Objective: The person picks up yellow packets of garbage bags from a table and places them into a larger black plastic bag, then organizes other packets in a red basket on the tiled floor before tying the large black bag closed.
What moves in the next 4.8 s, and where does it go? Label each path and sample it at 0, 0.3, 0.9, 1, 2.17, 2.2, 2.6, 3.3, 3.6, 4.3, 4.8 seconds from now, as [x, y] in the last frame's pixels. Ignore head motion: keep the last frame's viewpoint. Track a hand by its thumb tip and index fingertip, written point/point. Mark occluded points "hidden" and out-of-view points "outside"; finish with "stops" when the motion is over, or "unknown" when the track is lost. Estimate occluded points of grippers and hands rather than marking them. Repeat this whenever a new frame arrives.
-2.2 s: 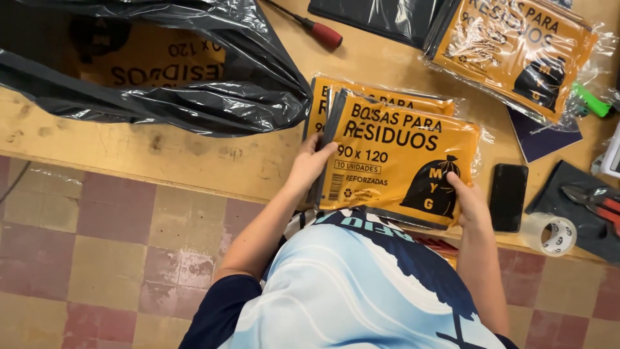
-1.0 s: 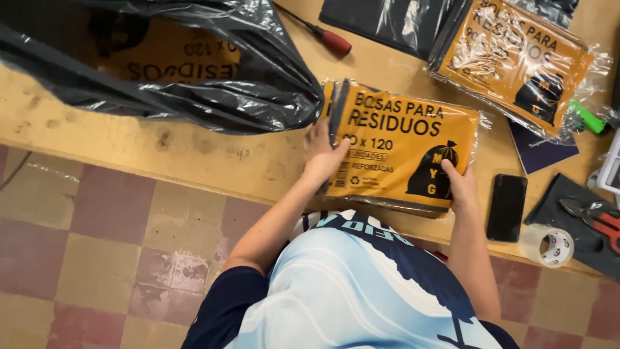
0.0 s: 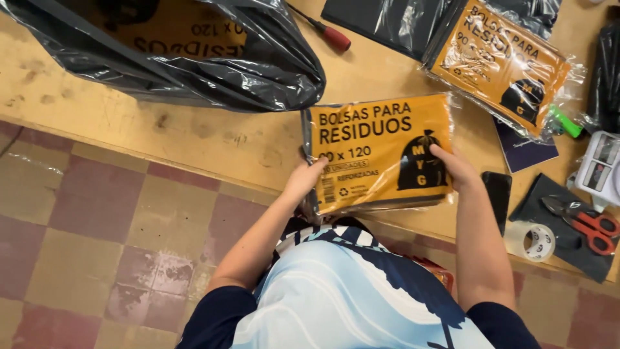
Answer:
stack of yellow garbage bag packets: [378, 155] [384, 167] [448, 188] [451, 187] [437, 180] [433, 179] [428, 180] [207, 106] [195, 4] outside outside
large black plastic bag: [179, 53] [179, 53] [179, 53] [179, 53] [179, 53] [179, 53] [179, 53] [179, 53] [179, 53] [179, 53] [160, 1]
left hand: [339, 155]/[327, 164] [349, 173]/[326, 159] [410, 167]/[409, 153] [414, 168]/[413, 153] [399, 153]/[379, 135] [396, 152]/[369, 133] [381, 158]/[373, 147] [95, 58]/[136, 71] outside [92, 4]/[91, 0] outside
right hand: [422, 144]/[434, 139] [430, 161]/[425, 165] [452, 195]/[451, 192] [452, 198]/[449, 196] [451, 192]/[452, 185] [452, 191]/[452, 185] [459, 201]/[449, 196] [296, 91]/[298, 82] outside/[283, 10] outside outside

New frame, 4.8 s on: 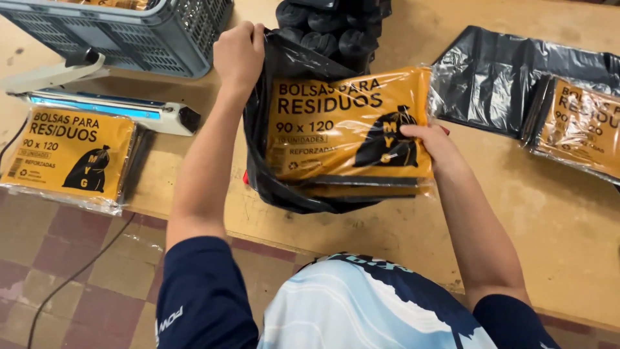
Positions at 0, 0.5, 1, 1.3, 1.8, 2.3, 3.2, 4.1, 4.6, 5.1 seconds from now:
stack of yellow garbage bag packets: [349, 131] [329, 121] [324, 122] [332, 120] [327, 122] [340, 119] [337, 125] stops
stack of yellow garbage bag packets: [579, 126] [579, 126] [579, 126] [579, 126] [579, 126] [579, 126] [579, 126] [575, 141] [603, 143] outside
large black plastic bag: [305, 131] [310, 143] [320, 142] [347, 139] [328, 136] [332, 104] [329, 142] stops
left hand: [259, 23]/[253, 47] [316, 223]/[298, 208] [375, 199]/[371, 197] [395, 193]/[407, 184] [373, 194]/[380, 186] [391, 171]/[384, 181] [456, 178]/[444, 156] [571, 129]/[515, 125] [597, 131]/[557, 126] outside
right hand: [399, 130]/[395, 119] [361, 111]/[364, 104] [356, 115]/[356, 107] [353, 121]/[368, 112] [393, 116]/[389, 117] [409, 35]/[402, 45] [542, 193]/[566, 169] outside outside outside

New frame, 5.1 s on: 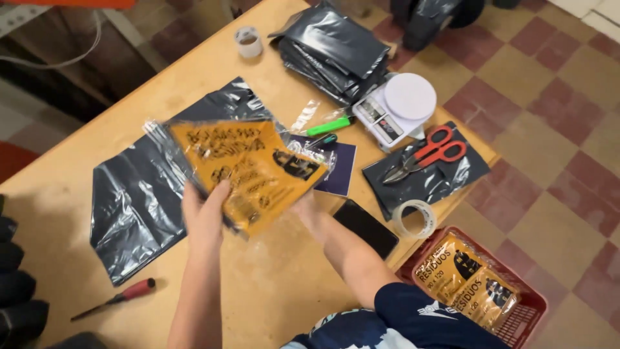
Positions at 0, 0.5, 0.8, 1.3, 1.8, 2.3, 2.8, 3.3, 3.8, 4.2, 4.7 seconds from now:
stack of yellow garbage bag packets: [250, 170] [261, 307] [277, 309] [281, 294] [276, 296] [279, 294] [239, 309] [223, 293] stops
left hand: [228, 184]/[208, 171] outside/[197, 342] outside outside outside/[210, 342] outside outside outside outside [482, 319]/[478, 317] [472, 269]/[473, 269]
right hand: [300, 165]/[280, 165] [294, 273]/[284, 265] [302, 288]/[309, 265] [322, 268]/[328, 263] [304, 284]/[317, 258] [302, 291]/[309, 263] [300, 299]/[310, 287] outside outside [492, 330]/[493, 328] [473, 287]/[478, 283]

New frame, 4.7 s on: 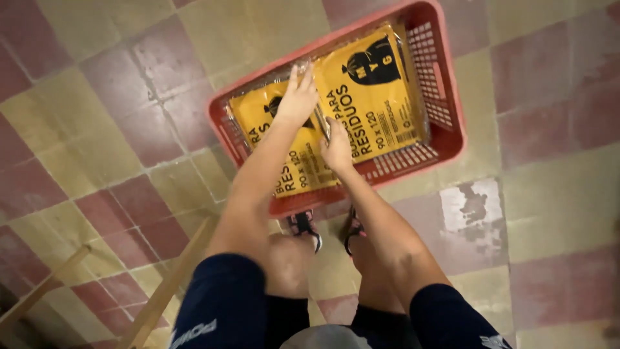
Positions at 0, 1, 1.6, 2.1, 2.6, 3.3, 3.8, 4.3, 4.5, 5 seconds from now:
yellow garbage bag packet: [276, 141] [287, 143] [182, 346] outside outside outside outside outside outside outside
left hand: [304, 104]/[308, 96] [272, 122]/[281, 115] outside outside outside outside outside outside outside outside
right hand: [324, 136]/[326, 116] [294, 125]/[300, 122] outside unknown

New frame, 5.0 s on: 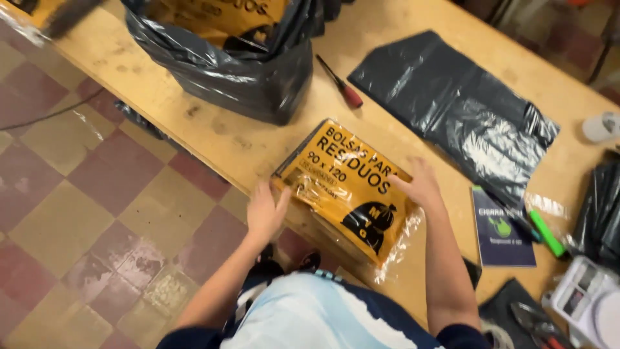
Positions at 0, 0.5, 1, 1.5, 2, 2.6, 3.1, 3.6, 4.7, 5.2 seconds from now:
stack of yellow garbage bag packets: [344, 192] [342, 206] [267, 237] [218, 176] [226, 72] [248, 71] [251, 42] [246, 26] [217, 0] [217, 7]
yellow garbage bag packet: [346, 189] [338, 206] [252, 242] [184, 182] [194, 56] [221, 50] [227, 22] [224, 7] outside outside
large black plastic bag: [223, 58] [223, 58] [223, 58] [223, 58] [223, 58] [223, 58] [227, 17] outside [221, 12] [224, 24]
left hand: [290, 187]/[270, 183] [300, 220]/[294, 215] [219, 254]/[222, 238] [131, 200]/[130, 162] [166, 15]/[186, 7] outside/[195, 0] [133, 52]/[136, 55] [129, 26]/[118, 10] [278, 57]/[270, 54] [281, 69]/[275, 62]
right hand: [386, 178]/[407, 158] [353, 192]/[359, 199] [252, 264]/[264, 249] [194, 215]/[208, 212] [192, 94]/[215, 87] [215, 82]/[228, 89] [212, 33]/[228, 55] [168, 13]/[204, 58] [246, 94]/[256, 86] [300, 74]/[297, 56]

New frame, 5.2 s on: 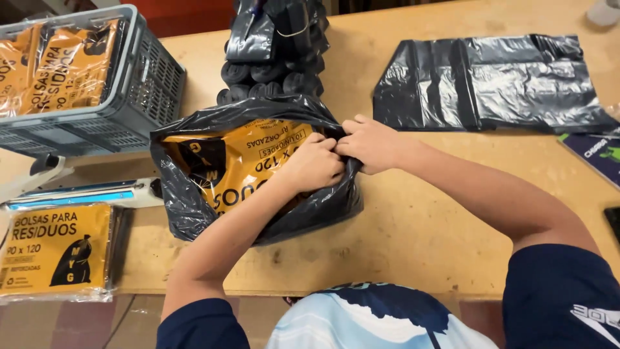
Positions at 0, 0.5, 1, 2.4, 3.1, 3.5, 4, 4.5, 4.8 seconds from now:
stack of yellow garbage bag packets: [247, 163] [253, 152] [257, 156] [342, 167] [342, 167] [359, 160] [349, 141] [348, 186] [344, 174]
yellow garbage bag packet: [247, 163] [253, 152] [257, 156] [342, 167] [342, 167] [359, 160] [349, 141] [348, 186] [344, 174]
large black plastic bag: [257, 170] [257, 167] [262, 164] [313, 170] [359, 192] [360, 189] [348, 199] [350, 169] [340, 171]
left hand: [343, 173]/[331, 171] [346, 158]/[332, 163] [337, 149]/[332, 119] [207, 192]/[207, 225] outside/[366, 343] [371, 322]/[353, 333] [369, 326]/[359, 324] [282, 111]/[271, 127] [293, 101]/[292, 102]
right hand: [359, 165]/[347, 154] [323, 104]/[331, 102] [328, 91]/[330, 91] [375, 228]/[364, 236] [473, 176]/[432, 188] [334, 266]/[310, 232] [322, 215]/[323, 208] [302, 167]/[306, 124] [296, 140]/[302, 116]

